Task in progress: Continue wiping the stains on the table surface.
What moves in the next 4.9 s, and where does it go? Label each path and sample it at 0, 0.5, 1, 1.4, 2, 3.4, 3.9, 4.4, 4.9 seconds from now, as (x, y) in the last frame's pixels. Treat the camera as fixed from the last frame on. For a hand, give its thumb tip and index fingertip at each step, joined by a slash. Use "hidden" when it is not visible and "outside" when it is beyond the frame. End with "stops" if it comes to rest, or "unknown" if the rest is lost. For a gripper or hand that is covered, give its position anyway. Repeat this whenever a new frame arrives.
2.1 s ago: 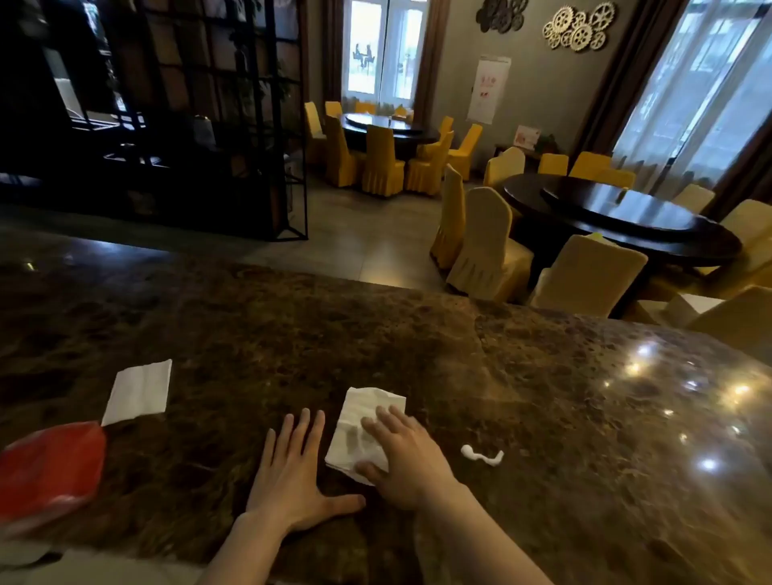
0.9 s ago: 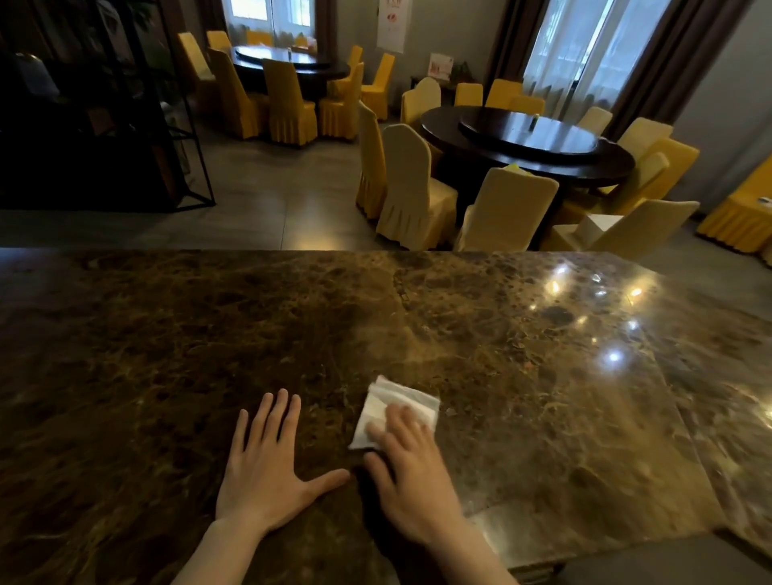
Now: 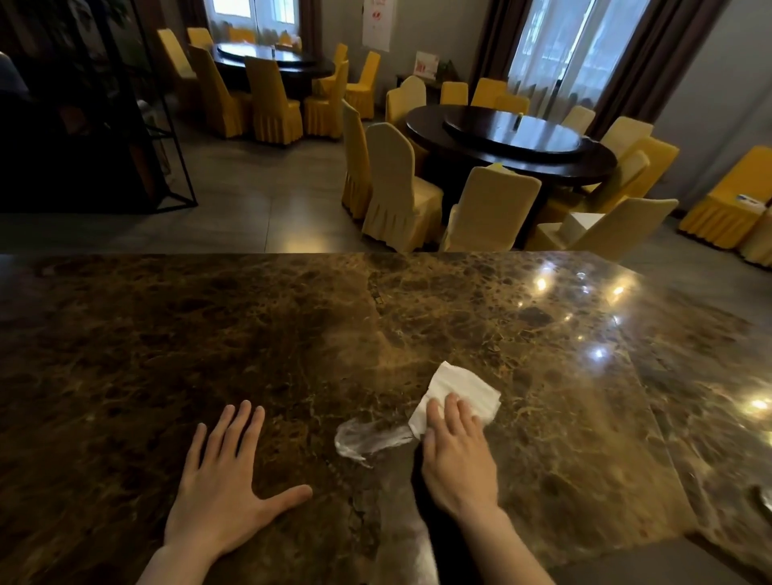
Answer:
white tissue paper: (456, 398) (473, 389) (470, 392) (435, 430) (500, 401) (354, 454) (344, 435) (363, 380) (413, 356)
right hand: (433, 424)/(438, 391) (449, 419)/(446, 389) (474, 407)/(465, 389) (452, 468)/(425, 436) (486, 428)/(480, 393) (358, 509)/(330, 470) (358, 485)/(327, 441) (371, 411)/(351, 382) (408, 380)/(393, 361)

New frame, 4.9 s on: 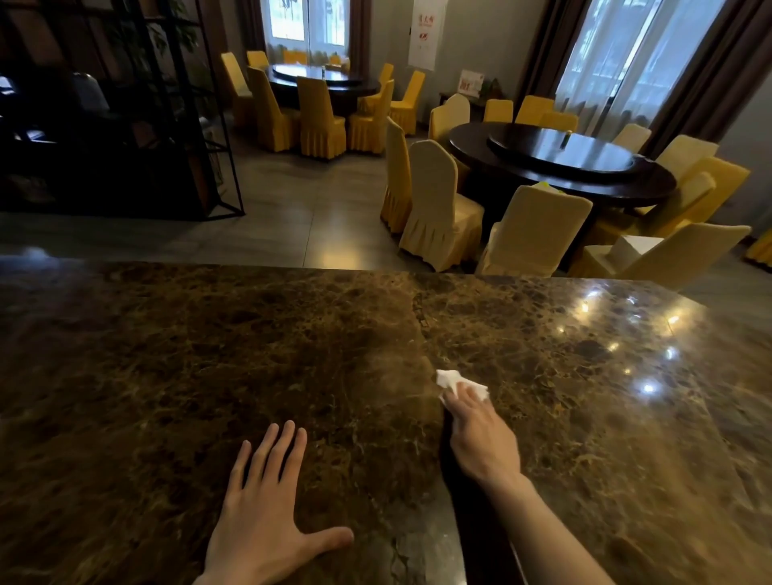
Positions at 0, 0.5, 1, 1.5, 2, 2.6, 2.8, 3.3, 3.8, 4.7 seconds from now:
white tissue paper: (461, 387) (526, 430) (440, 446) (477, 445) (495, 424) (436, 399) (347, 437) (387, 451) (420, 449) (431, 404)
right hand: (455, 413)/(440, 391) (519, 451)/(505, 426) (437, 473)/(434, 464) (470, 468)/(470, 465) (491, 452)/(485, 449) (426, 412)/(418, 415) (343, 471)/(332, 471) (386, 482)/(380, 477) (417, 480)/(408, 471) (438, 427)/(421, 416)

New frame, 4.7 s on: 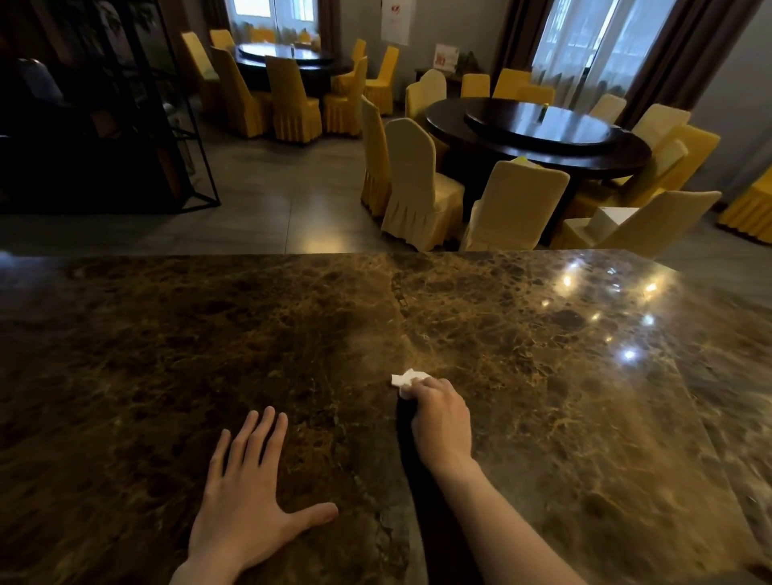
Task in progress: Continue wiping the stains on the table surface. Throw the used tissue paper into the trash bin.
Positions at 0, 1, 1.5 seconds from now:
white tissue paper: (410, 381) (464, 443) (491, 560)
right hand: (418, 403)/(401, 394) (473, 459)/(461, 459) (494, 565)/(475, 521)

